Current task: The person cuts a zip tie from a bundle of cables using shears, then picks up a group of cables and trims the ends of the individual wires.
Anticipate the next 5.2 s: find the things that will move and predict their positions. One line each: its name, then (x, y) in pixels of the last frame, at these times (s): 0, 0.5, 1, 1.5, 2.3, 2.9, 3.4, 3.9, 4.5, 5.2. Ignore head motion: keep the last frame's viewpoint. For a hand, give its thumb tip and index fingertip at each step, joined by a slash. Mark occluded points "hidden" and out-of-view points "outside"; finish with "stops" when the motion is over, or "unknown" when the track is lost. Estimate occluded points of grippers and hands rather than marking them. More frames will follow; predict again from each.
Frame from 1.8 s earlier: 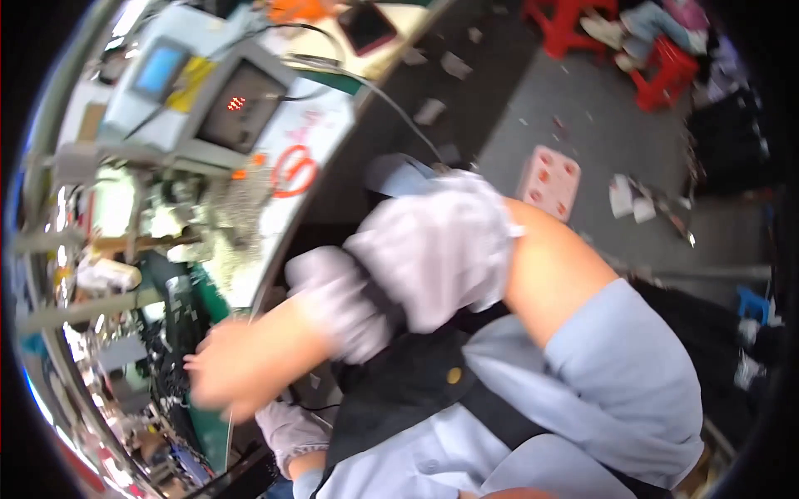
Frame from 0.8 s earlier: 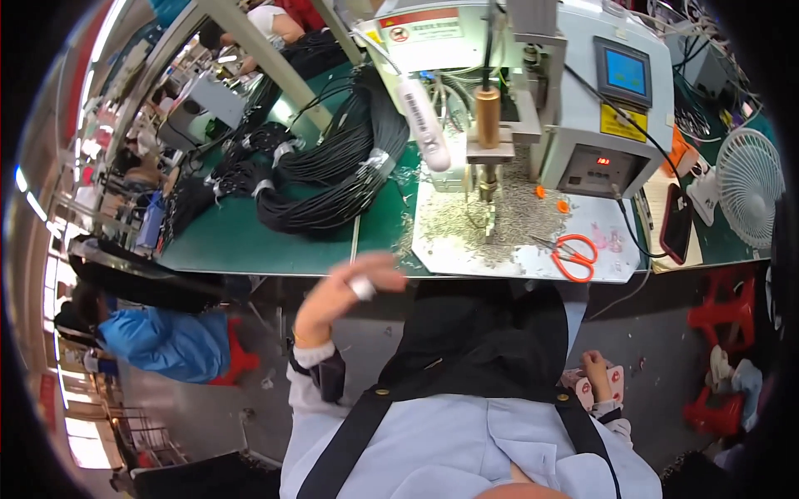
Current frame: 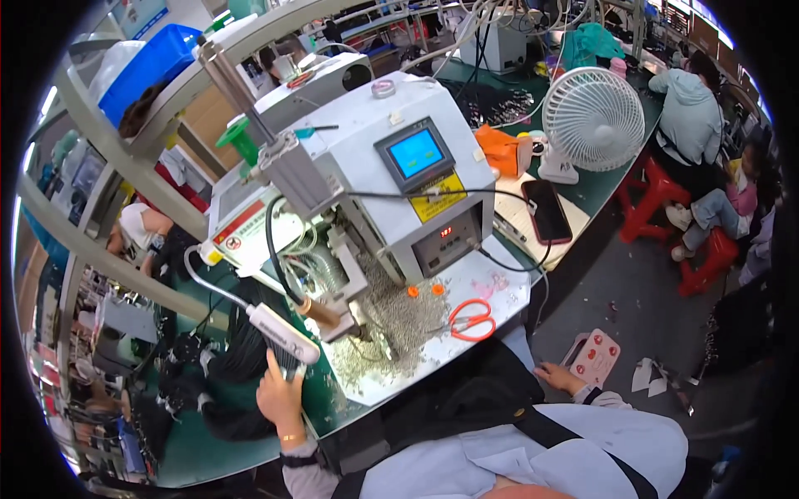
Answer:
orange-handled shears: (466, 322) (466, 322) (466, 322) (466, 322) (473, 313) (496, 299) (536, 318) (538, 329) (514, 350) (335, 421)
bundle of black cables: (250, 418) (248, 424) (261, 417) (265, 443) (265, 440) (271, 434) (271, 434) (271, 434) (271, 434) (290, 429)
left hand: (300, 375)/(269, 350) (305, 393)/(274, 380) (302, 350)/(273, 344) (300, 409)/(272, 396) (241, 446)/(220, 427) (251, 447)/(235, 442) (383, 420)/(375, 398) (341, 466)/(321, 453) (373, 481)/(361, 462) (289, 407)/(284, 394)
right hand: (534, 374)/(539, 364) (532, 377)/(537, 370) (536, 375)/(540, 363) (519, 388)/(522, 379) (492, 312)/(488, 303) (511, 302)/(502, 291) (538, 323)/(536, 315) (540, 331)/(538, 322) (516, 350)/(512, 341) (344, 425)/(335, 411)

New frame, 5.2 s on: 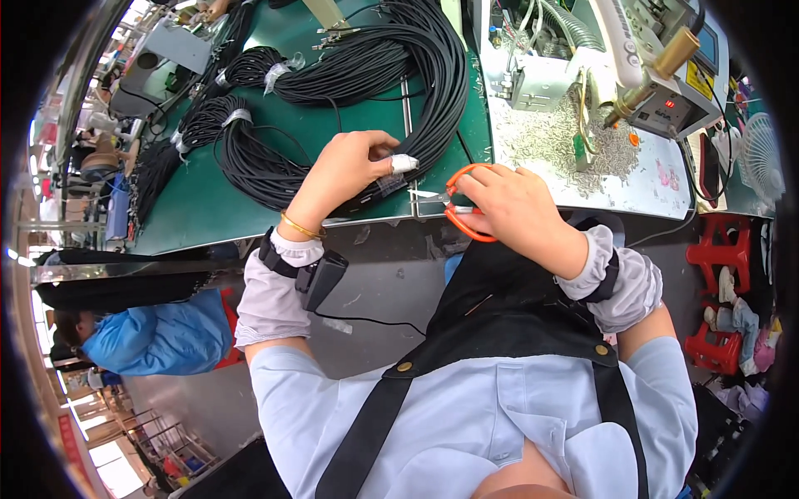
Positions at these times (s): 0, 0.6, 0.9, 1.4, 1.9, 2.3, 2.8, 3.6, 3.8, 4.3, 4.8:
orange-handled shears: (457, 202) (456, 197) (452, 198) (449, 205) (447, 207) (445, 208) (440, 220) (708, 247) hidden hidden hidden
bundle of black cables: (362, 193) (371, 193) (369, 194) (364, 204) (365, 207) (365, 206) (368, 211) (332, 194) stops
clear plastic tie: (391, 183) (391, 183) (391, 183) (391, 183) (391, 183) (391, 183) (391, 183) (416, 258) (420, 269) (392, 266) hidden
left hand: (391, 159)/(389, 140) (393, 168)/(397, 150) (395, 170)/(396, 152) (383, 181)/(396, 161) (385, 182)/(396, 161) (387, 180)/(395, 160) (388, 183)/(398, 162) (331, 266)/(345, 264) (396, 268)/(398, 254) (374, 260)/(368, 244) (265, 234)/(250, 238)
right hand: (464, 214)/(469, 189) (461, 199)/(464, 177) (460, 198)/(461, 177) (454, 203)/(458, 185) (448, 202)/(456, 185) (446, 202)/(451, 186) (435, 211)/(445, 198) (751, 283)/(727, 241) unknown

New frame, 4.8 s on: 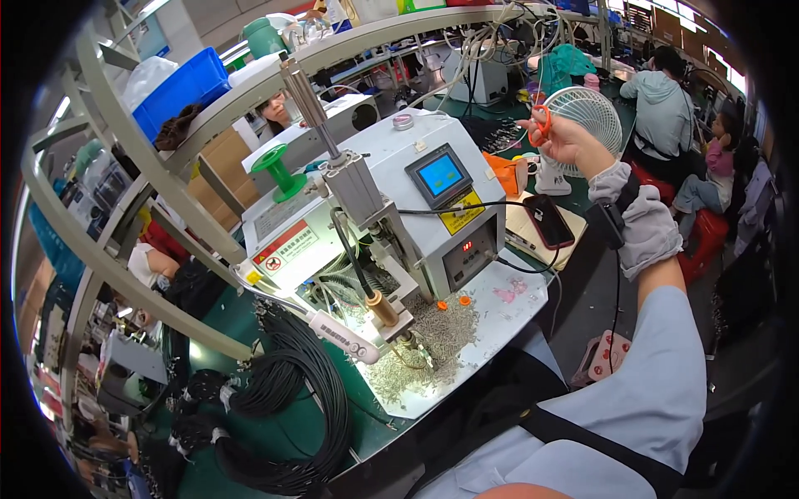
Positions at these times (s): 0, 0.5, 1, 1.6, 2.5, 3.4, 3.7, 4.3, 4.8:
orange-handled shears: (541, 119) (532, 117) (537, 119) (522, 94) (546, 359) (401, 433) (330, 423) (328, 427) (315, 478)
bundle of black cables: (300, 474) (301, 463) (305, 449) (317, 449) (309, 404) (285, 398) (258, 437) (236, 494) outside
left hand: outside (253, 463)/(238, 462) (250, 451)/(229, 454) (352, 391)/(327, 393) (320, 388)/(312, 387) (275, 362)/(288, 361) (226, 385)/(238, 383) (201, 480)/(194, 474) (179, 478)/(176, 464)
right hand: (532, 108)/(520, 122) (524, 103)/(511, 117) (535, 110)/(522, 113) (501, 84)/(481, 86) (531, 383)/(509, 364) (388, 452)/(373, 446) (334, 428)/(329, 422) (320, 442)/(316, 437) (316, 492)/(302, 479)

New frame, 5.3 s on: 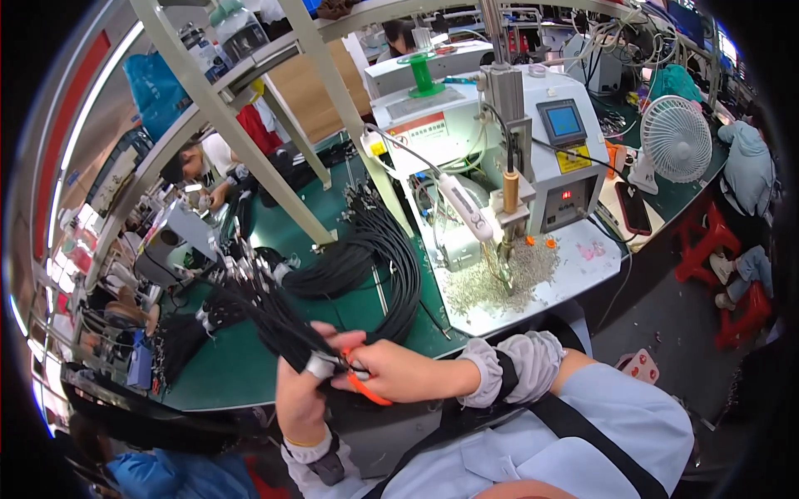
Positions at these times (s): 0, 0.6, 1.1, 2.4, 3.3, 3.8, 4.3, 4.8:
orange-handled shears: (358, 373) (415, 360) (430, 372) (439, 379) (536, 348) (559, 346) (551, 330) (632, 261)
bundle of black cables: (300, 343) (360, 352) (372, 361) (386, 360) (440, 360) (502, 366) (503, 355) (511, 346)
left hand: (314, 348)/(318, 327) (386, 355)/(379, 326) (348, 367)/(364, 340) (403, 351)/(398, 333) (454, 362)/(460, 346) (523, 373)/(522, 357) (519, 356)/(518, 345) (515, 345)/(518, 333)
right hand: (336, 390)/(366, 381) (394, 368)/(401, 364) (396, 371)/(404, 383) (415, 384)/(418, 382) (514, 363)/(497, 348) (529, 383)/(519, 310) (529, 341)/(521, 317) (635, 242)/(636, 232)

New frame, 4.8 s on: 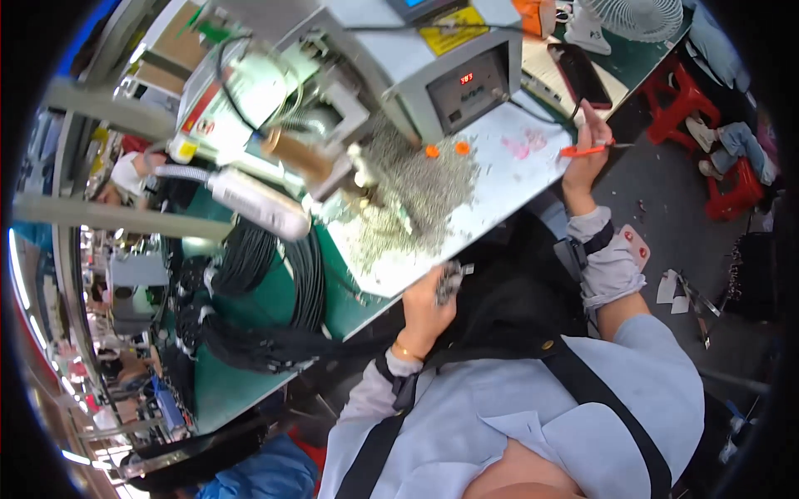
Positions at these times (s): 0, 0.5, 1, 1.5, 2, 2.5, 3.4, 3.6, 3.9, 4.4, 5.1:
orange-handled shears: (589, 150) (575, 140) (602, 271) (591, 268) (581, 266) (574, 242) (459, 263) (470, 246) (472, 263) (478, 290) (478, 263)
bundle of black cables: (446, 287) (435, 296) (427, 297) (442, 293) (456, 288) (413, 268) (411, 286) (409, 281) (406, 278) (403, 292) (412, 296)
left hand: (451, 283)/(450, 269) (444, 288)/(439, 282) (444, 301)/(447, 293) (435, 313)/(433, 303) (467, 291)/(455, 279) (447, 268)/(447, 254) (437, 277)/(434, 261) (437, 279)/(436, 263) (431, 278)/(432, 262) (426, 289)/(424, 271) (436, 290)/(419, 277)
right hand: (589, 125)/(588, 110) (567, 120)/(568, 111) (599, 265)/(599, 265) (556, 296)/(558, 296) (574, 268)/(575, 265) (540, 235)/(527, 235) (440, 259)/(434, 246) (441, 268)/(435, 257) (445, 250)/(436, 233) (454, 279)/(445, 270) (449, 273)/(448, 272)

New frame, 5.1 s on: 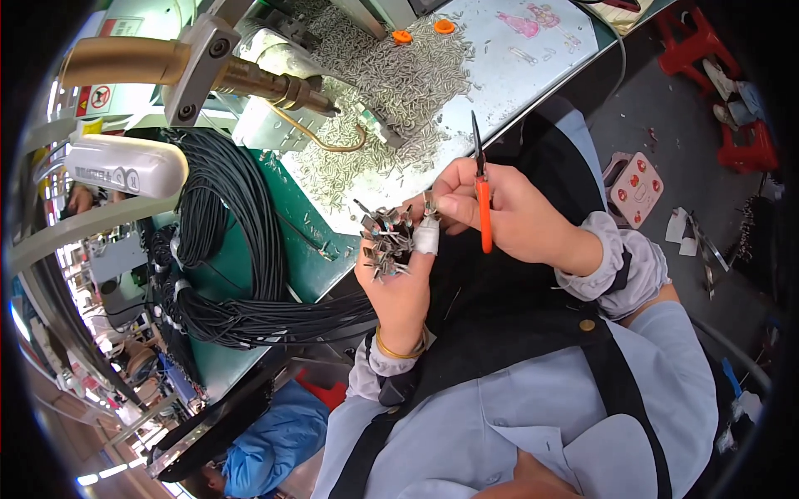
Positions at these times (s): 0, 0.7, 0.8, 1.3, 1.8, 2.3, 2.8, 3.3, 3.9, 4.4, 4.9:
orange-handled shears: (483, 193) (465, 227) (469, 223) (395, 99) (394, 100) (409, 109) (436, 171) (459, 209) (468, 234) (466, 193) (466, 194)
bundle of black cables: (392, 241) (368, 230) (367, 218) (352, 178) (349, 179) (346, 184) (367, 232) (379, 244) (364, 241) (368, 248) (369, 234)
left hand: (424, 230)/(400, 214) (399, 223)/(393, 208) (393, 214)/(386, 195) (350, 141)/(350, 134) (343, 143)/(352, 134) (349, 158)/(359, 145) (396, 233)/(397, 211) (414, 237)/(404, 215) (399, 236)/(384, 218) (418, 235)/(393, 220) (408, 235)/(386, 212)
right hand: (440, 209)/(440, 206) (448, 244)/(483, 231) (452, 241)/(483, 230) (369, 116)/(393, 122) (371, 118)/(387, 121) (378, 124)/(388, 129) (399, 196)/(406, 193) (421, 206)/(401, 179) (429, 222)/(419, 197) (426, 208)/(428, 205) (430, 202)/(433, 200)

